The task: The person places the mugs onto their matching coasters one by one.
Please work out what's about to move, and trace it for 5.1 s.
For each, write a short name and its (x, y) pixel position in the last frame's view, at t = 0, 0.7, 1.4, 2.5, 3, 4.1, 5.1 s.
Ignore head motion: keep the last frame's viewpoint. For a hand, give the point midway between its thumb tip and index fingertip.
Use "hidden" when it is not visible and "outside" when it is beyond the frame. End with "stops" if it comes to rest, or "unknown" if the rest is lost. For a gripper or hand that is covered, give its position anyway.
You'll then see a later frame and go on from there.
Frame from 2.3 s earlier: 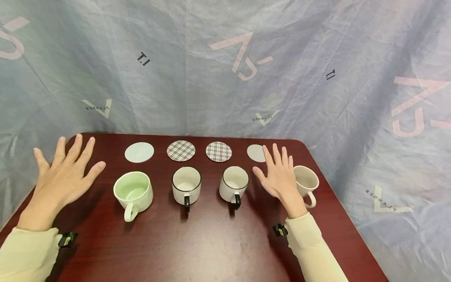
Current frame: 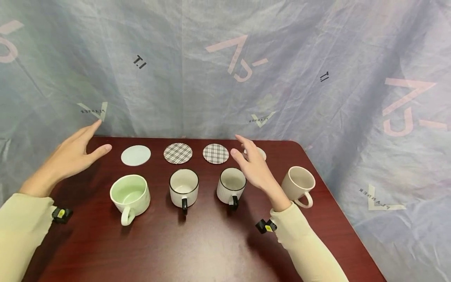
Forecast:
left hand: (106, 132) (115, 137) (122, 147) (124, 155) stops
right hand: (233, 142) (203, 155) (179, 170) (161, 186) (154, 197) (144, 213) (129, 221)

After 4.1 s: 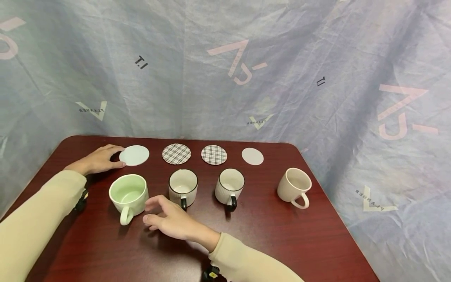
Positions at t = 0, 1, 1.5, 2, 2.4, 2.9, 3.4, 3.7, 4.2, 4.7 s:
light green mug: (129, 195) (129, 195) (129, 195) (129, 195) (128, 196) (129, 196) (130, 193) (130, 189) (129, 181) (130, 170)
right hand: (144, 212) (129, 220) (124, 219) (120, 219) (119, 217) (121, 217) (124, 211) (125, 208) (125, 200) (125, 188)

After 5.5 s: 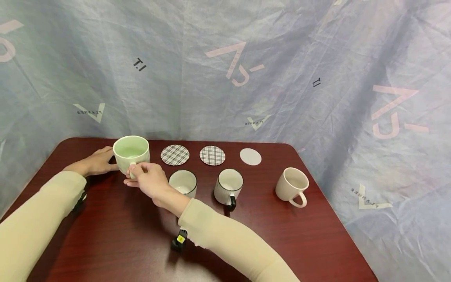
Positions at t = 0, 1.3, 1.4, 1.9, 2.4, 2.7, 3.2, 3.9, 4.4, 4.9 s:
light green mug: (132, 154) (129, 142) (129, 142) (130, 140) (130, 142) (130, 144) (130, 144) (129, 145) (129, 145) hidden
right hand: (127, 170) (126, 154) (126, 154) (126, 152) (125, 152) (126, 154) (125, 154) (124, 156) (122, 156) unknown

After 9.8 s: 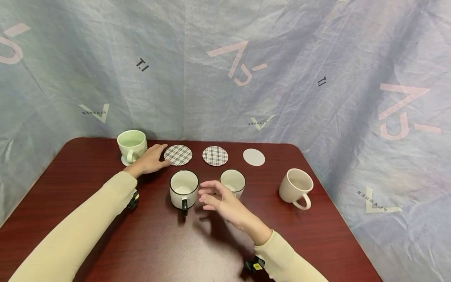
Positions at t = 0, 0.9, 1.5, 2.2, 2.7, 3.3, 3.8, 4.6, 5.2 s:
right hand: (201, 191) (202, 193) (203, 194) (200, 197) (197, 201) (192, 204) (189, 206) (183, 209) (179, 210)

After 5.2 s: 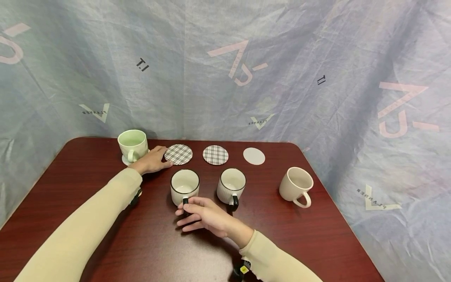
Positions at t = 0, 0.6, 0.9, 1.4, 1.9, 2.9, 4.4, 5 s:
white mug with black rim and handle: (185, 188) (185, 188) (185, 188) (186, 188) (189, 183) (188, 167) (184, 154) (183, 148)
right hand: (180, 209) (180, 208) (180, 208) (182, 208) (187, 202) (187, 187) (184, 169) (181, 162)

